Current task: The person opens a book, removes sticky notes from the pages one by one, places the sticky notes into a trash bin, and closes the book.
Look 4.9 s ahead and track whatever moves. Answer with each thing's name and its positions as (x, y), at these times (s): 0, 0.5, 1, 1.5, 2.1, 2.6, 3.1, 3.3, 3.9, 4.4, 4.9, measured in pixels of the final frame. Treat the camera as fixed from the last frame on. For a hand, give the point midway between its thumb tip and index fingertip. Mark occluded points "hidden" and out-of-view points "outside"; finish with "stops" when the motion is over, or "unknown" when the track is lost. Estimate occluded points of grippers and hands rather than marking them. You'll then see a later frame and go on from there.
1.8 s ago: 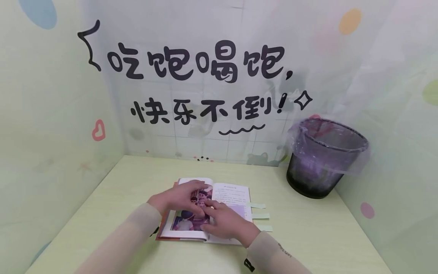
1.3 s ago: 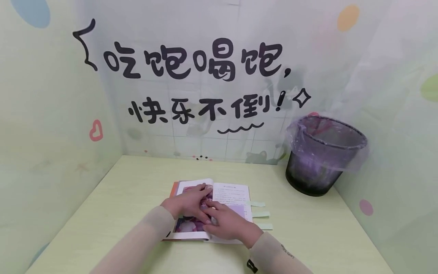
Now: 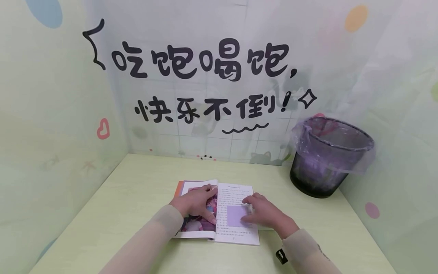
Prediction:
purple square sticky note: (237, 216) (237, 217) (235, 216) (234, 214) (235, 205) (243, 197) (270, 167) (287, 154) (328, 125) (340, 128) hidden
right hand: (235, 212) (233, 217) (232, 218) (233, 216) (237, 206) (243, 201) (271, 172) (286, 158) (327, 133) (341, 136) (335, 137)

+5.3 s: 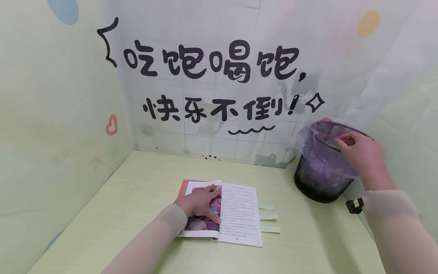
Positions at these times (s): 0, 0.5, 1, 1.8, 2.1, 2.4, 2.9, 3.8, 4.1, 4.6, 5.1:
pale green sticky strip: (266, 207) (266, 207) (266, 207) (266, 207) (266, 207) (261, 206) (262, 205) (263, 202) (265, 200) (272, 181) (304, 146)
right hand: (331, 141) (299, 152) (276, 169) (257, 198) (256, 203) (256, 206) (256, 207) (261, 205) (264, 202) (271, 184) (302, 151)

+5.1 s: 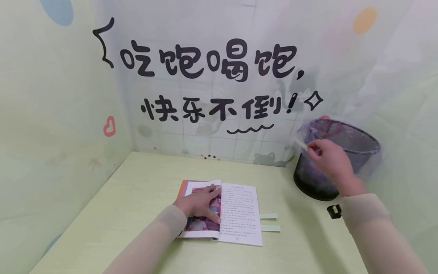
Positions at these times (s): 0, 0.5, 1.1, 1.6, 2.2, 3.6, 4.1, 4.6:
pale green sticky strip: (302, 145) (337, 133) hidden hidden hidden hidden hidden hidden
right hand: (301, 150) (338, 138) (331, 139) (291, 162) (258, 202) unknown

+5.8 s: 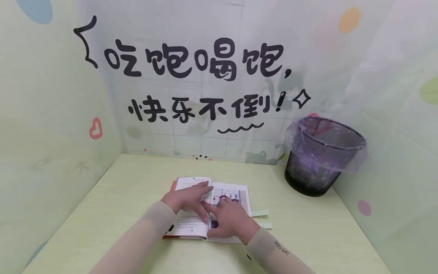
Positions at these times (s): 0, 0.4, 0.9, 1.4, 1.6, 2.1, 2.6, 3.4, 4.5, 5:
right hand: (197, 218) (198, 217) (197, 218) (209, 223) (211, 218) (244, 202) (245, 209) (235, 199) (221, 205) (208, 207)

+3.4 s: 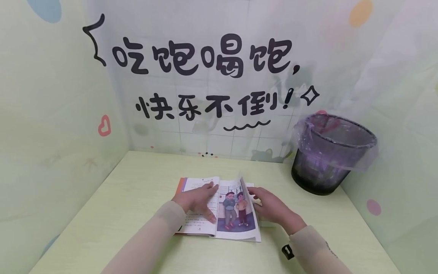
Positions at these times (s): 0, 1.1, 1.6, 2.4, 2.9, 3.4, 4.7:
left hand: (212, 201) (212, 201) (211, 201) (174, 180) (203, 188) (212, 202) (212, 199)
right hand: (242, 197) (228, 203) (214, 205) (211, 210) (211, 210) (211, 211) (235, 202)

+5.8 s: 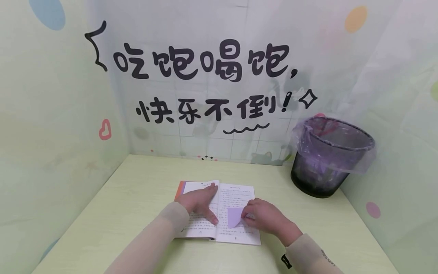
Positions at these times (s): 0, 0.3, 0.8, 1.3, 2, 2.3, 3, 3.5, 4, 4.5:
purple square sticky note: (235, 216) (235, 216) (236, 213) (238, 208) (247, 195) (259, 180) (321, 127) hidden hidden hidden
right hand: (237, 220) (239, 218) (239, 214) (241, 209) (250, 198) (264, 184) (326, 135) (341, 136) (323, 141) (284, 167)

